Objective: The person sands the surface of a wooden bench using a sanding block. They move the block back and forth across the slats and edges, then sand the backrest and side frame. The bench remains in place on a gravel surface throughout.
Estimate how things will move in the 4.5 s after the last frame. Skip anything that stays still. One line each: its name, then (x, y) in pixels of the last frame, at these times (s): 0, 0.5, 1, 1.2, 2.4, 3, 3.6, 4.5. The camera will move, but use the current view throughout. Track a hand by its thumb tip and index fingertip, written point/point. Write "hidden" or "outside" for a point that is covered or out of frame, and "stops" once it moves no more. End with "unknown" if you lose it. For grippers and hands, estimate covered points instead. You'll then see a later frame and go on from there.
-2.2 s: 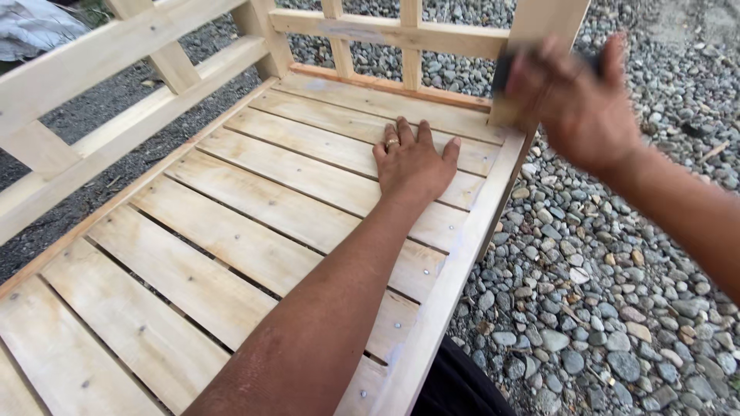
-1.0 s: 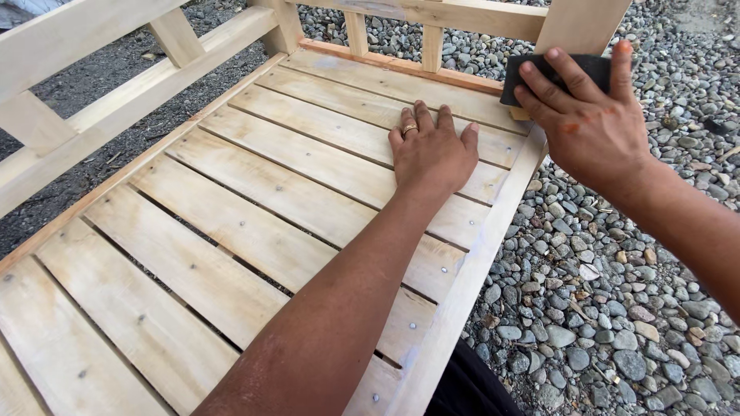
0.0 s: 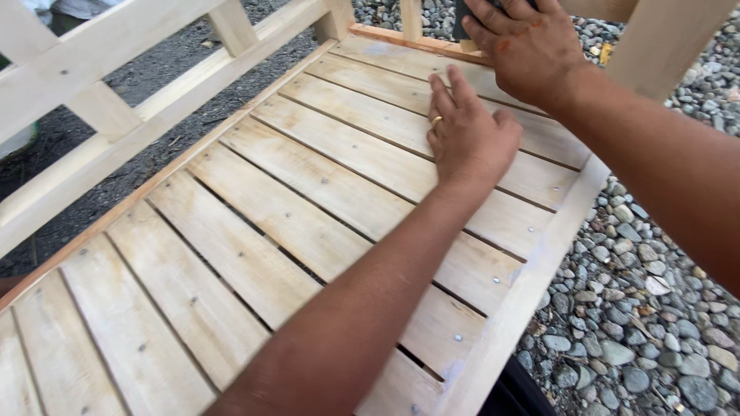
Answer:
sanding block with dark sandpaper: (491, 17) (468, 19) (437, 24) (477, 19) hidden (520, 20) (514, 4) (500, 8)
left hand: (496, 110)/(442, 64) (439, 89)/(394, 62) (433, 88)/(395, 71) (435, 88)/(397, 72) (441, 86)/(402, 73) (445, 85)/(406, 72) (445, 89)/(406, 76) (446, 94)/(408, 77)
right hand: (487, 51)/(471, 20) (497, 38)/(469, 7) (471, 36)/(445, 5) (503, 37)/(477, 3) unknown

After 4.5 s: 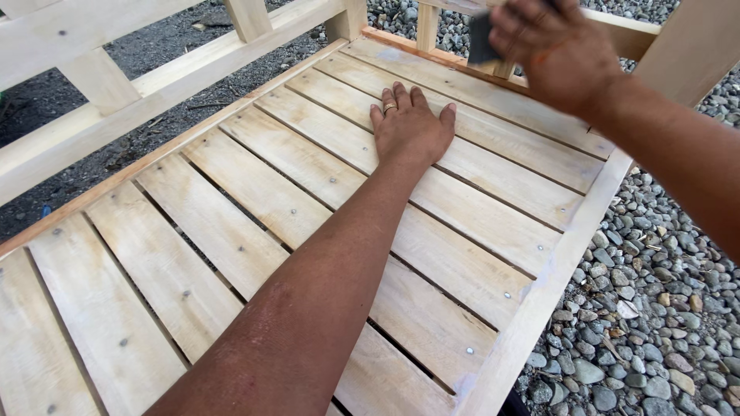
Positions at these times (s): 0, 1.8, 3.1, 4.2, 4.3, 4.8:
sanding block with dark sandpaper: (509, 31) (406, 42) (448, 39) outside outside outside
left hand: (450, 106)/(413, 85) (434, 93)/(398, 75) (439, 108)/(402, 86) unknown
right hand: (527, 59)/(499, 35) (426, 62)/(403, 35) (476, 59)/(455, 31) outside outside outside

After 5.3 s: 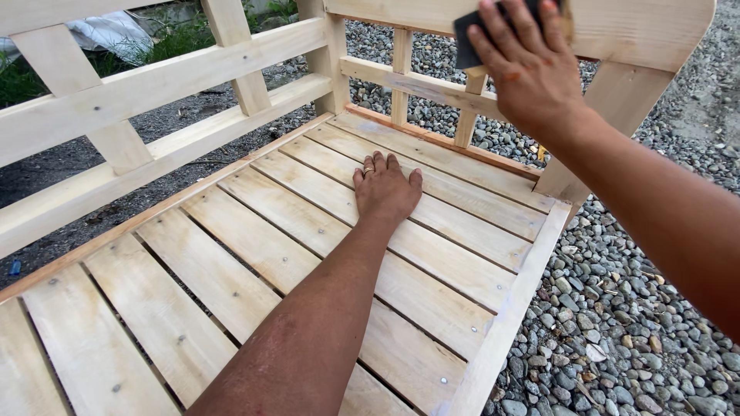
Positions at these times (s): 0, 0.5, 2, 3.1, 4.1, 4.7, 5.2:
sanding block with dark sandpaper: (509, 31) (610, 55) (585, 97) (648, 42) (519, 23) (612, 95) (667, 24)
left hand: (415, 171)/(387, 154) (414, 172)/(388, 153) (410, 185)/(387, 164) stops
right hand: (500, 65)/(471, 27) (567, 88)/(558, 47) (573, 124)/(553, 90) (603, 94)/(591, 54) (506, 67)/(478, 35) (581, 139)/(559, 101) (611, 79)/(602, 39)

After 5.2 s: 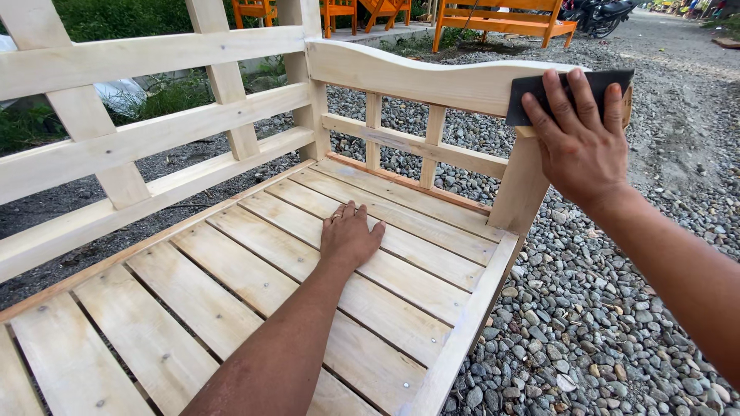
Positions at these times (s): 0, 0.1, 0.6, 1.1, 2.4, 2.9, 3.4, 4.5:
sanding block with dark sandpaper: (569, 99) (558, 122) (574, 121) (558, 154) (581, 101) (554, 138) (544, 133) (537, 251)
left hand: (381, 225)/(361, 207) (381, 225)/(361, 207) (381, 225)/(361, 208) (381, 224)/(361, 207) (382, 221)/(362, 203) (382, 229)/(362, 207) (382, 230)/(363, 211) (399, 246)/(376, 221)
right hand: (536, 138)/(525, 109) (531, 157)/(516, 126) (537, 154)/(532, 123) (534, 184)/(520, 152) (542, 135)/(541, 107) (525, 162)/(523, 134) (507, 155)/(506, 126) (538, 259)/(537, 236)

